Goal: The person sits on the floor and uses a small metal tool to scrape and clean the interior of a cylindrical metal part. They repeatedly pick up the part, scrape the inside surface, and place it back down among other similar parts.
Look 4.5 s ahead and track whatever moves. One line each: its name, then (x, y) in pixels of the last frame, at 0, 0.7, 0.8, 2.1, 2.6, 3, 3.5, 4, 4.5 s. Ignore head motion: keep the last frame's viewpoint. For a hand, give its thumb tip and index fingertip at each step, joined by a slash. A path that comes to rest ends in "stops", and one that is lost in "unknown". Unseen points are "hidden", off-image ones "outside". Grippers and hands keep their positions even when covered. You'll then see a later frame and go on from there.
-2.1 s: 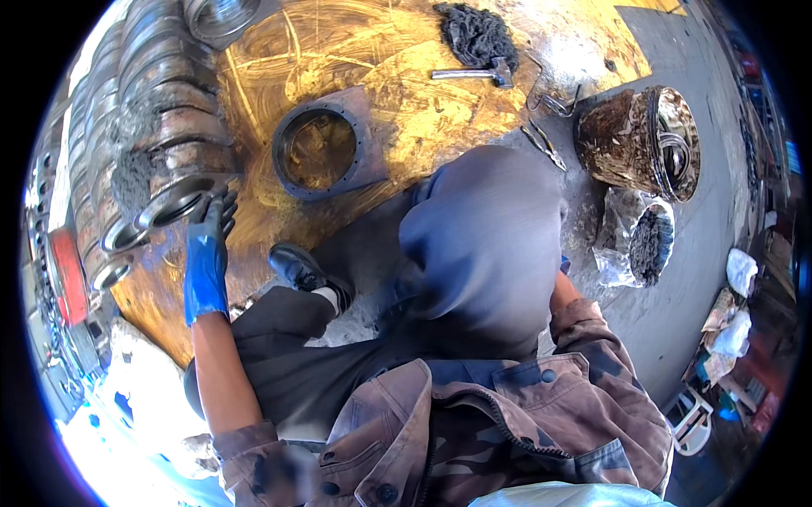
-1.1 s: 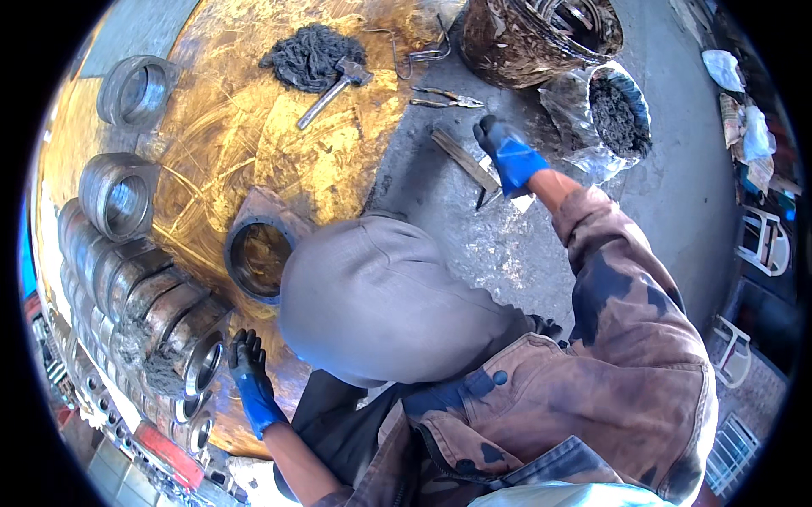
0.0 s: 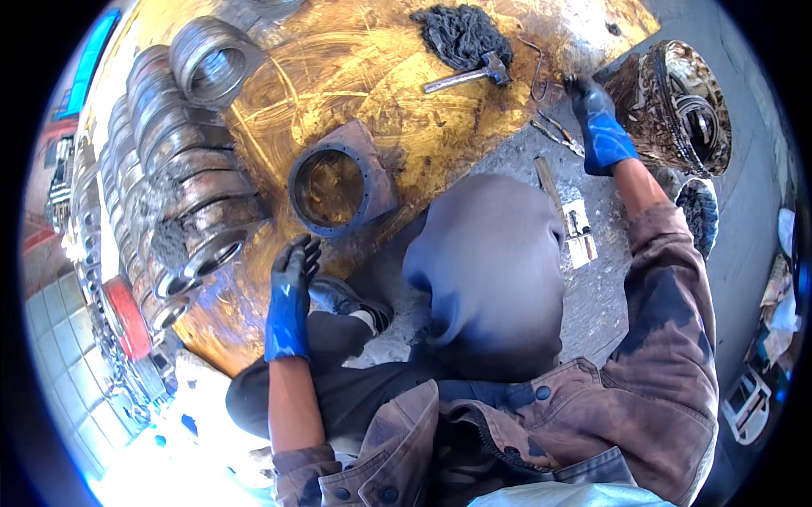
steel bearing housing with bolt holes: (339, 183) (339, 183) (339, 183) (339, 183) (339, 183) (339, 183) (339, 180) (315, 184) (336, 191)
bent metal rod: (568, 81) (246, 137) (259, 197) (415, 101) (417, 134) (415, 135) (375, 157) (391, 143) (383, 154)
left hand: (297, 250)/(305, 239) (194, 246)/(230, 193) (208, 230)/(230, 193) (258, 239)/(265, 230) (269, 253)/(276, 246) (281, 245)/(288, 242) (310, 229)/(312, 223) (311, 218)/(314, 210) (317, 233)/(320, 225)
right hand: (565, 82)/(566, 77) (267, 116)/(255, 123) (290, 168)/(277, 163) (433, 107)/(419, 111) (436, 133)/(425, 144) (437, 140)/(423, 146) (385, 153)/(388, 165) (406, 146)/(399, 158) (398, 146)/(392, 161)

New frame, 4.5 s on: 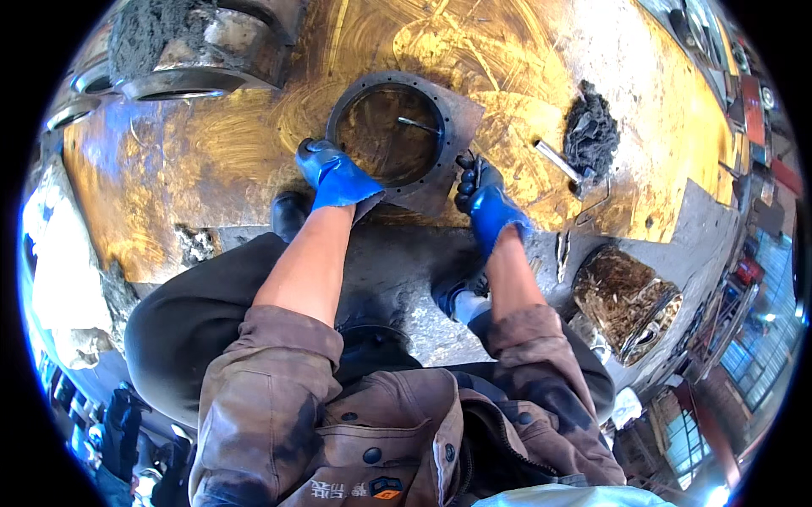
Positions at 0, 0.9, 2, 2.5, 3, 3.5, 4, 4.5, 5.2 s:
steel bearing housing with bolt holes: (400, 136) (408, 132) (432, 134) (443, 153) (424, 140) (404, 137) (414, 132) (420, 128) (413, 130)
bent metal rod: (472, 152) (499, 157) (512, 176) (491, 193) (462, 180) (471, 187) (470, 186) (496, 194) (490, 192)
left hand: (316, 136)/(323, 129) (326, 133)/(331, 129) (351, 135)/(358, 128) (345, 136)/(342, 131) (338, 140)/(337, 133) (344, 123)/(350, 118) (329, 129)/(328, 126) (334, 126)/(333, 123) (338, 127)/(335, 124)
right hand: (491, 162)/(469, 163) (516, 172)/(496, 175) (531, 197)/(514, 196) (504, 217)/(490, 214) (472, 205)/(461, 199) (495, 205)/(476, 205) (489, 197)/(471, 200) (512, 209)/(497, 212) (504, 205)/(485, 211)

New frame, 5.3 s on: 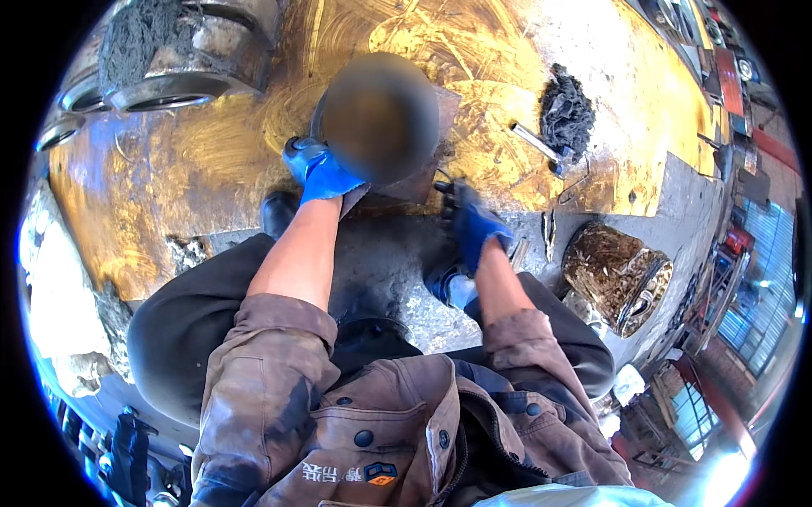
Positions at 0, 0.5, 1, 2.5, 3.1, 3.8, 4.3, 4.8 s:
steel bearing housing with bolt holes: (387, 127) (394, 125) (389, 126) (380, 120) (386, 128) (384, 125) (404, 86) (456, 41)
bent metal rod: (444, 175) (476, 178) (459, 172) (430, 164) (444, 168) (455, 164) (483, 128) (494, 71)
left hand: (324, 129)/(320, 127) (333, 131)/(329, 129) (331, 125)/(332, 125) (330, 157)/(334, 157) (304, 166)/(335, 155) (307, 159)/(334, 151) (325, 99)/(335, 105) (452, 22)/outside
right hand: (486, 183)/(466, 188) (493, 193)/(476, 195) (485, 190)/(467, 194) (428, 174)/(421, 176) (452, 170)/(449, 183) (469, 168)/(468, 183) (488, 149)/(486, 164) (479, 97)/(478, 97)

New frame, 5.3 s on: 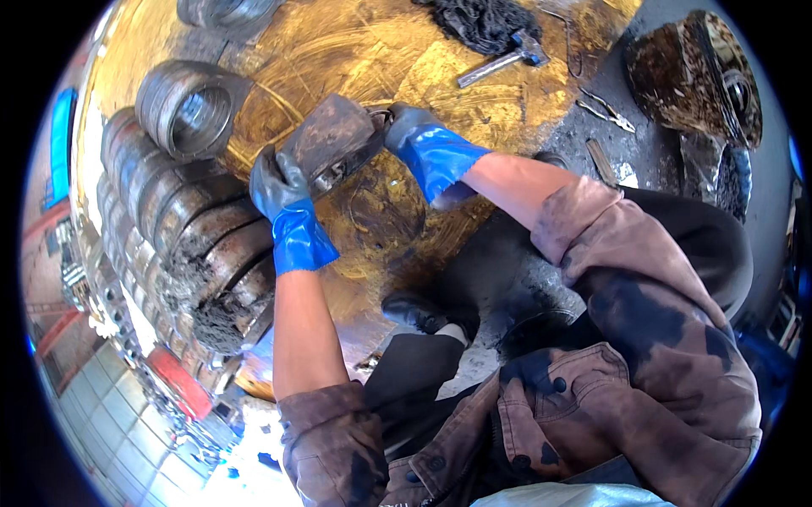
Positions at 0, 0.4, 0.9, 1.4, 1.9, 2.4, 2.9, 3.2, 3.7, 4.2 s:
bent metal rod: (381, 114) (368, 115) (414, 86) (410, 109) (414, 106) (405, 109) (419, 89) (406, 92) (403, 98) (392, 102)
left hand: (277, 154)/(266, 152) (269, 150)/(264, 157) (262, 155)/(260, 161) (259, 158)/(256, 165) (263, 156)/(256, 164) (261, 157)/(257, 162) (263, 156)/(261, 160) (264, 156)/(262, 161) (273, 146)/(272, 150) (267, 153)/(265, 156)
right hand: (391, 133)/(392, 121) (370, 151)/(368, 147) (451, 99)/(453, 95) (441, 123)/(443, 114) (434, 122)/(434, 117) (417, 139)/(421, 122) (450, 99)/(452, 89) (438, 101)/(439, 92) (432, 108)/(431, 103) (427, 118)/(425, 118)

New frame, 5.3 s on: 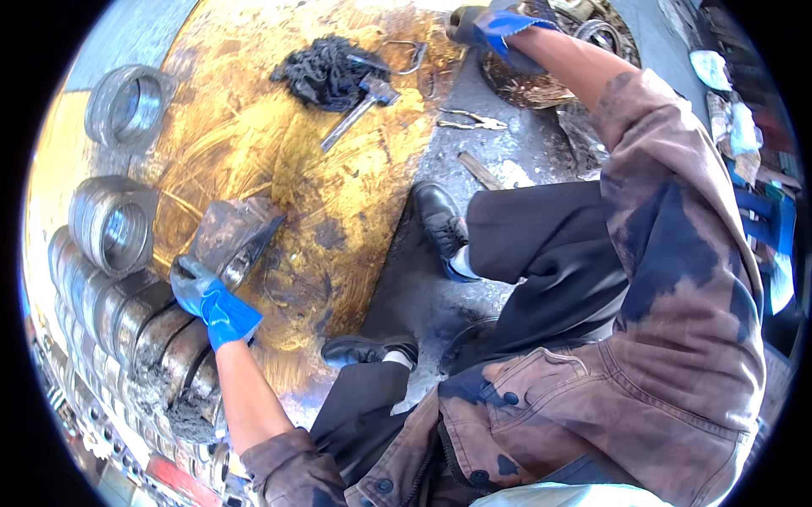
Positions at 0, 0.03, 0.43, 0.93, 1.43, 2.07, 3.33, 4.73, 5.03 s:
flat metal scraper with bolt handle: (480, 171) (480, 171) (480, 171) (487, 190) (490, 183) (360, 61) (290, 201) (302, 201) (292, 209)
left hand: (182, 254)/(178, 257) (183, 254)/(178, 257) (182, 249)/(170, 253) (216, 275)/(176, 245) (228, 277)/(183, 252) (197, 231)/(191, 228) (198, 229)/(196, 230) stops
right hand: (445, 38)/(454, 40) (456, 41)/(464, 42) (548, 206)/(553, 203) (514, 228)/(517, 234) (527, 193)/(522, 196) (386, 48)/(359, 53) (310, 205)/(285, 204) (329, 203)/(304, 195) (331, 213)/(296, 206)

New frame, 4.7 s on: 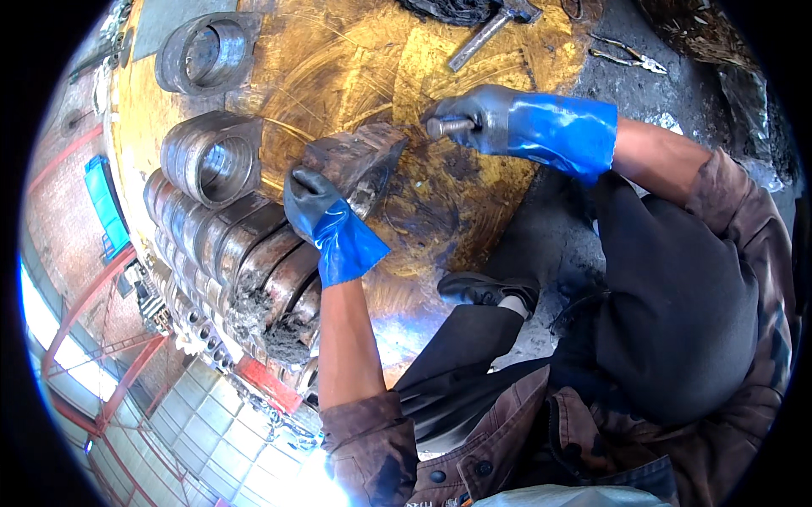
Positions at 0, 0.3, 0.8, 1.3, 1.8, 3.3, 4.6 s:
flat metal scraper with bolt handle: (429, 125) (417, 135) (409, 124) (430, 131) (422, 136) (433, 125) (437, 115)
right hand: (460, 136)/(430, 125) (463, 150)/(420, 139) (436, 133)/(433, 137) (478, 142)/(446, 133) (460, 147)/(432, 142) (476, 133)/(439, 123) (473, 127)/(450, 117)

